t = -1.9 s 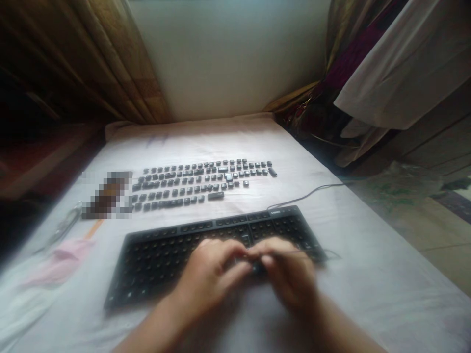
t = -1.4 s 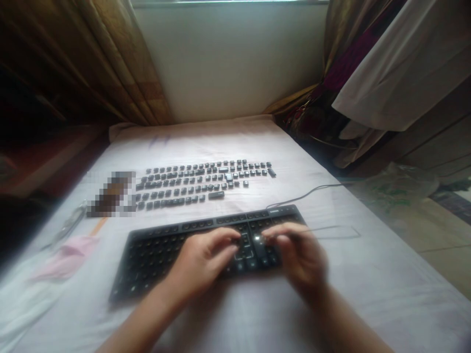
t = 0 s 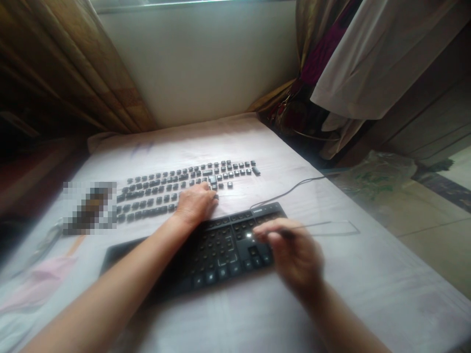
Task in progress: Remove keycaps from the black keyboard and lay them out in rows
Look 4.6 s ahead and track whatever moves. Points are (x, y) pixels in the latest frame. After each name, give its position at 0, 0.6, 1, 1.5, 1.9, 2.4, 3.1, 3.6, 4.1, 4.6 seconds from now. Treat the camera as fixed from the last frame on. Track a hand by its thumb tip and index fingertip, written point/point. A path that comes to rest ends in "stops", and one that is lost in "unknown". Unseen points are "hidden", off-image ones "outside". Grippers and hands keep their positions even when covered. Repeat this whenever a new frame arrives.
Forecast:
wire keycap puller: (288, 232) (286, 231) (288, 230) (308, 206) (288, 215) (287, 228) (278, 232) (284, 234) (302, 222) (292, 240)
black keycap: hidden hidden hidden hidden hidden hidden hidden hidden (271, 240) (259, 248)
left hand: (215, 200)/(212, 201) (191, 192)/(195, 189) (192, 192)/(194, 193) (194, 195)/(196, 192) (235, 277)/(238, 250) (232, 274)/(239, 250) (234, 275)/(238, 250) (234, 274)/(239, 248) (235, 275)/(238, 249) (261, 259)/(259, 244)
right hand: (269, 235)/(265, 231) (271, 232)/(265, 230) (271, 232)/(267, 229) (292, 208)/(290, 209) (277, 223)/(275, 221) (276, 235)/(274, 237) (268, 241)/(266, 244) (276, 238)/(272, 241) (289, 224)/(286, 226) (278, 246)/(271, 247)

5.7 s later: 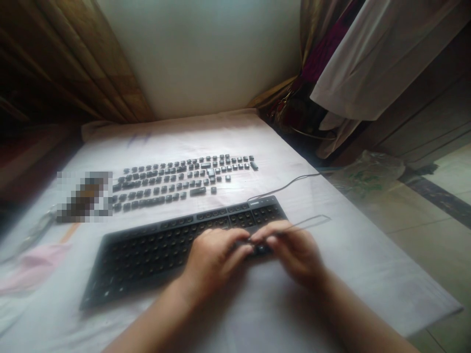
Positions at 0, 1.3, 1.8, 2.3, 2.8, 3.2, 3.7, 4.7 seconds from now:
wire keycap puller: (281, 231) (196, 221) (182, 236) (184, 233) (191, 235) (191, 235) (191, 235) (282, 202)
black keycap: (249, 240) (164, 239) (162, 247) (174, 243) (221, 188) stops
left hand: (249, 247)/(249, 238) (155, 253)/(161, 238) (155, 258)/(160, 246) (157, 262)/(163, 247) (133, 247)/(140, 236) (134, 246)/(141, 236) (125, 246)/(133, 235) (163, 265)/(170, 249)
right hand: (269, 237)/(260, 238) (187, 244)/(189, 226) (168, 261)/(164, 246) (180, 241)/(176, 235) (222, 191)/(220, 187) (222, 193)/(219, 187) (218, 199)/(218, 201) (267, 212)/(267, 211)

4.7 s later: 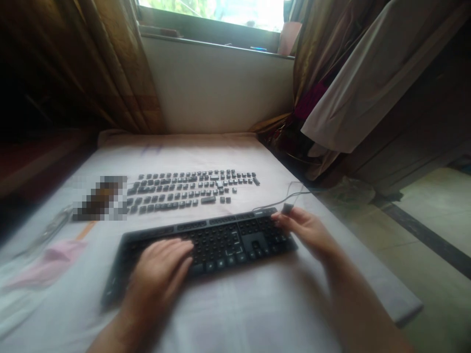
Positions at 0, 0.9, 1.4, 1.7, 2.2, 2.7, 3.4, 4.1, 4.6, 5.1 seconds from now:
wire keycap puller: (287, 209) (301, 209) (297, 209) (294, 207) (292, 211) (290, 213) (289, 215) (282, 229) (276, 234) (276, 232)
left hand: (185, 260)/(191, 246) (199, 275)/(204, 259) (191, 281)/(198, 261) (217, 251)/(217, 233) (235, 214)/(230, 209) (233, 210)/(229, 205) (228, 210)/(223, 205) (220, 278)/(220, 241) (221, 273)/(219, 242) (222, 269)/(219, 241)
right hand: (276, 216)/(273, 217) (288, 213)/(280, 219) (282, 214)/(280, 220) (278, 209)/(278, 215) (276, 214)/(273, 220) (276, 215)/(272, 222) (275, 220)/(271, 225) (271, 236)/(269, 240) (267, 241)/(265, 245) (269, 237)/(267, 241)

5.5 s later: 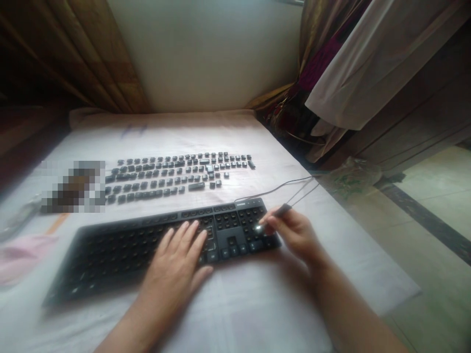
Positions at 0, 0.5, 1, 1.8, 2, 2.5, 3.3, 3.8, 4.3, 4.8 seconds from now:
wire keycap puller: (282, 211) (274, 223) (270, 229) (294, 199) (285, 204) (272, 209) stops
black keycap: (259, 228) (247, 236) (243, 242) (236, 242) (232, 243) (224, 248) (229, 251) (231, 248) (231, 183) (226, 183)
left hand: (208, 262)/(205, 233) (236, 256)/(232, 234) (241, 247)/(241, 243) (234, 247)/(235, 240) (229, 248)/(231, 240) (220, 254)/(223, 246) (224, 259)/(231, 249) (225, 256)/(229, 248) (194, 243)/(200, 231) (199, 247)/(206, 237)
right hand: (269, 218)/(265, 222) (257, 230)/(254, 234) (253, 237)/(248, 241) (279, 204)/(277, 206) (282, 208)/(283, 199) (281, 209)/(277, 207) (233, 258)/(230, 247) (236, 253)/(232, 244) (234, 186)/(232, 185) (228, 185)/(227, 184)

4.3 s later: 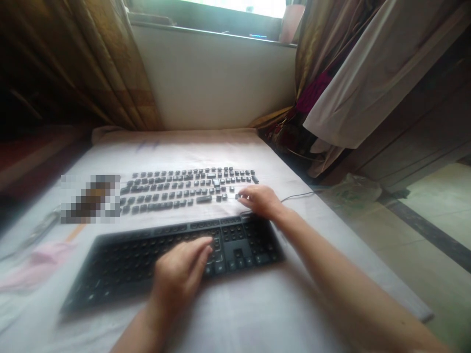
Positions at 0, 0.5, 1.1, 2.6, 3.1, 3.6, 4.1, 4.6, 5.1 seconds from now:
wire keycap puller: (277, 222) (277, 222) (277, 222) (277, 222) (286, 217) (293, 210) (285, 224) (279, 226) (280, 227)
left hand: (205, 252)/(211, 241) (210, 256)/(216, 247) (211, 257)/(217, 249) (228, 266)/(230, 253) (226, 270)/(232, 254) (227, 269)/(232, 253) (228, 271)/(232, 254) (229, 270)/(234, 253) (230, 270)/(237, 252)
right hand: (240, 199)/(239, 197) (235, 197)/(233, 196) (233, 200)/(225, 195) (279, 226)/(280, 216) (289, 230)/(282, 223) (281, 219)/(282, 222) (274, 237)/(270, 235) (270, 237)/(268, 241) (270, 236)/(269, 241)

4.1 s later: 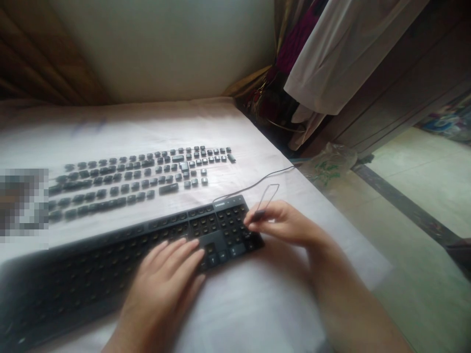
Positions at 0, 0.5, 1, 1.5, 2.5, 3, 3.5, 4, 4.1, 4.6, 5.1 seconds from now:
wire keycap puller: (258, 216) (252, 217) (253, 218) (264, 205) (229, 255) (274, 192) (262, 203) (262, 203) (262, 203) (262, 203) hidden
black keycap: hidden hidden hidden (244, 227) (200, 261) (195, 264) (194, 265) (194, 265) (195, 266) (204, 247) (214, 180)
left hand: (197, 274)/(202, 253) (198, 274)/(203, 252) (200, 272)/(207, 249) (200, 271)/(206, 250) (197, 272)/(196, 256) (192, 277)/(192, 262) (190, 276)/(193, 258) (188, 275)/(194, 256) (189, 276)/(195, 258) (190, 277)/(190, 246) (183, 275)/(186, 251)
right hand: (248, 228)/(244, 226) (245, 227)/(243, 231) (245, 226)/(244, 231) (252, 212)/(250, 216) (212, 258)/(205, 260) (271, 193)/(271, 184) (268, 196)/(264, 191) (199, 275)/(194, 260) (198, 276)/(193, 261) (212, 246)/(205, 239) (218, 182)/(215, 179)

